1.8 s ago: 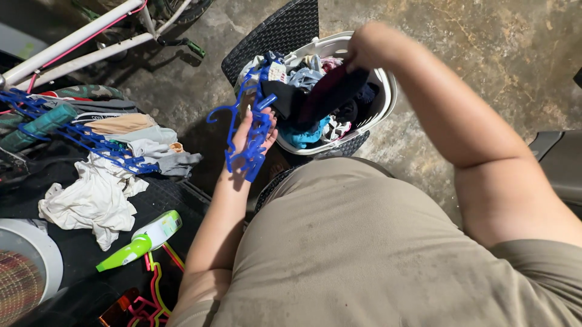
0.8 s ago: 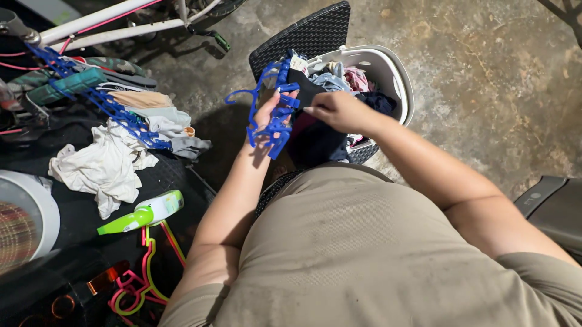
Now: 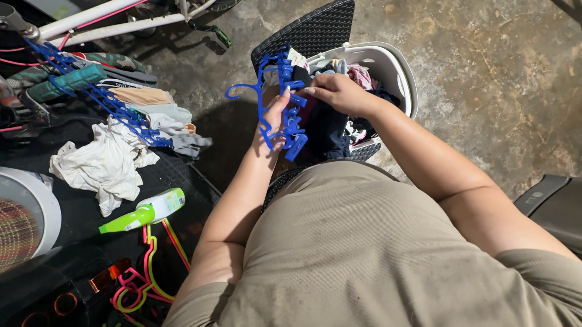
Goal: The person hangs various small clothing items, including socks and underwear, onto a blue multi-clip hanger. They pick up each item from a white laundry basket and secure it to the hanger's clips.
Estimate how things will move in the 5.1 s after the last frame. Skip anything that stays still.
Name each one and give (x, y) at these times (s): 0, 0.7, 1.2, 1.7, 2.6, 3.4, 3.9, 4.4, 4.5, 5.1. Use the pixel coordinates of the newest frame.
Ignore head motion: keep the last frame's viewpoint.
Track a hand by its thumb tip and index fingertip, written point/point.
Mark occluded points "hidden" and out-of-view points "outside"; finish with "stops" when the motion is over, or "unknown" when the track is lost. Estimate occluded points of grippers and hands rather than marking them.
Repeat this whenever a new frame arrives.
blue multi-clip hanger: (276, 102) (265, 105) (266, 111) (270, 108) (265, 118) (265, 118) (261, 114) (262, 117) (262, 117) (263, 112)
navy underwear with purple waistband: (324, 125) (312, 130) (312, 131) (313, 134) (307, 136) stops
black sock: hidden (356, 99) (366, 84) (329, 102) (304, 86) (307, 72) (295, 98) (285, 103) (284, 103) (292, 104)
left hand: (286, 89)/(296, 93) (264, 103)/(279, 108) (257, 133)/(272, 123) (273, 141)/(272, 116) (303, 88)/(294, 82) (273, 78)/(265, 62) (267, 117)/(258, 122) (273, 116)/(275, 125) (272, 115)/(274, 122) (269, 116)/(270, 114)
right hand: (309, 92)/(312, 96) (366, 105)/(367, 96) (392, 73)/(386, 67) (339, 115)/(334, 105) (314, 81)/(317, 81) (371, 51)/(361, 52) (325, 78)/(325, 71) (284, 105)/(287, 94) (284, 105)/(288, 93) (288, 113)/(285, 103)

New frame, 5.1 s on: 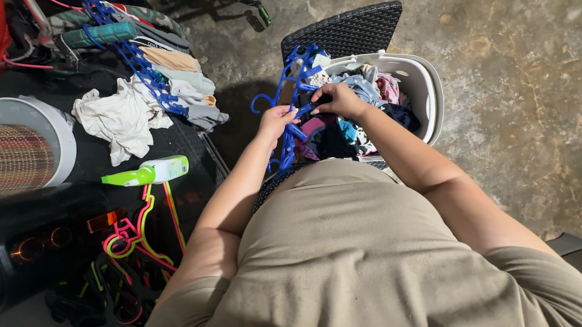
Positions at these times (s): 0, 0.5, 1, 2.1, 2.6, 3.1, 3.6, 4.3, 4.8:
blue multi-clip hanger: (291, 107) (291, 106) (289, 105) (286, 103) (201, 56) (160, 62) (235, 76) (253, 74) (244, 82)
navy underwear with purple waistband: (326, 139) (325, 140) (326, 140) (323, 139) (285, 121) (286, 134) (286, 146) (271, 147) (260, 148)
black sock: (322, 104) (321, 108) (316, 107) (319, 103) (252, 91) (230, 105) (267, 125) (269, 120) (272, 127)
large navy garment: (401, 117) (401, 117) (401, 117) (401, 117) (389, 119) (397, 117) (397, 117) (397, 98) (407, 94)
black and white cow-print garment: (366, 141) (366, 141) (366, 141) (366, 141) (366, 141) (366, 125) (336, 121) (345, 130) (345, 130)
light blue-gray garment: (360, 88) (360, 88) (360, 88) (360, 88) (360, 88) (360, 88) (351, 93) (348, 76) (348, 76)
left hand: (295, 112)/(296, 109) (296, 112)/(296, 108) (296, 111)/(296, 108) (290, 98)/(286, 106) (198, 82)/(202, 79) (166, 93)/(167, 96) (218, 109)/(218, 109) (230, 106)/(230, 108) (231, 110)/(230, 113)
right hand: (316, 113)/(315, 102) (317, 105)/(311, 100) (313, 103)/(315, 93) (333, 120)/(338, 107) (394, 110)/(405, 96) (332, 149)/(322, 129) (345, 136)/(347, 120) (403, 78)/(397, 64) (396, 93)/(406, 74)

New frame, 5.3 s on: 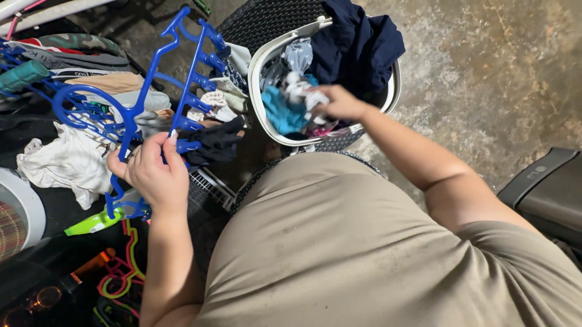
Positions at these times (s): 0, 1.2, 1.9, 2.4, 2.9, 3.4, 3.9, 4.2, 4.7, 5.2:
blue multi-clip hanger: (155, 114) (158, 118) (165, 118) (165, 117) (168, 122) (174, 138) (181, 159) (187, 161) stops
black sock: (216, 141) (215, 141) (220, 141) (220, 137) (220, 145) (226, 151) (225, 165) (227, 159) (225, 151) (224, 153)
black and white cow-print garment: (305, 98) (354, 59) (390, 73) stops
turquoise garment: (282, 111) (282, 111) (345, 32) (343, 44) (342, 53) (349, 33) stops
dark teal garment: hidden (320, 109) (357, 89) (297, 105) (297, 105) (297, 105) (297, 105) (297, 105) hidden hidden
left hand: (168, 139)/(170, 143) (171, 139)/(171, 144) (179, 137)/(178, 141) (179, 136)/(177, 139) (179, 140)/(178, 142) (187, 152)/(186, 154) (194, 174)/(193, 174) (198, 172)/(197, 173) stops
right hand: (315, 111)/(305, 94) (366, 43)/(371, 20) outside unknown

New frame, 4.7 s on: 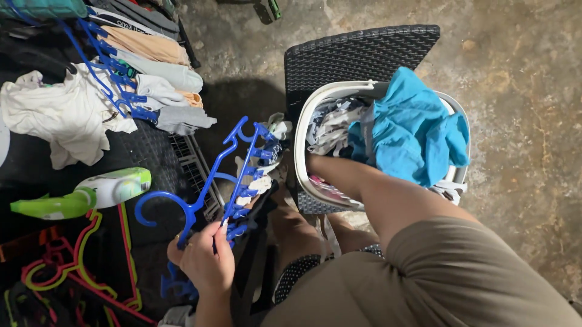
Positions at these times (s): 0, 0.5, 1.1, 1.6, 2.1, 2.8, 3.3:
blue multi-clip hanger: (211, 207) (208, 210) (233, 188) (242, 193) (251, 194) (271, 134) (431, 101)
navy underwear with purple waistband: hidden hidden hidden hidden hidden (286, 269) (363, 240)
black sock: (257, 213) (256, 215) (265, 225) (274, 236) (283, 245) (328, 231) (436, 214)
magenta garment: hidden hidden (366, 213) outside (493, 283) outside outside
navy sock with white pattern: hidden hidden (326, 157) (545, 186) (461, 160) (450, 189) (554, 259)
dark teal garment: hidden hidden hidden (542, 246) outside stops
left hand: (221, 228)/(219, 226) (218, 229)/(216, 227) (240, 207)/(238, 205) (243, 217)/(240, 216) (250, 223)/(247, 222) (267, 196)/(261, 199) (417, 137)/(406, 138)
right hand: (300, 178)/(292, 175) (302, 182)/(292, 180) (353, 173)/(343, 153) (549, 195)/(543, 152) (443, 209)/(453, 184) (447, 230)/(440, 214) outside/(568, 251)

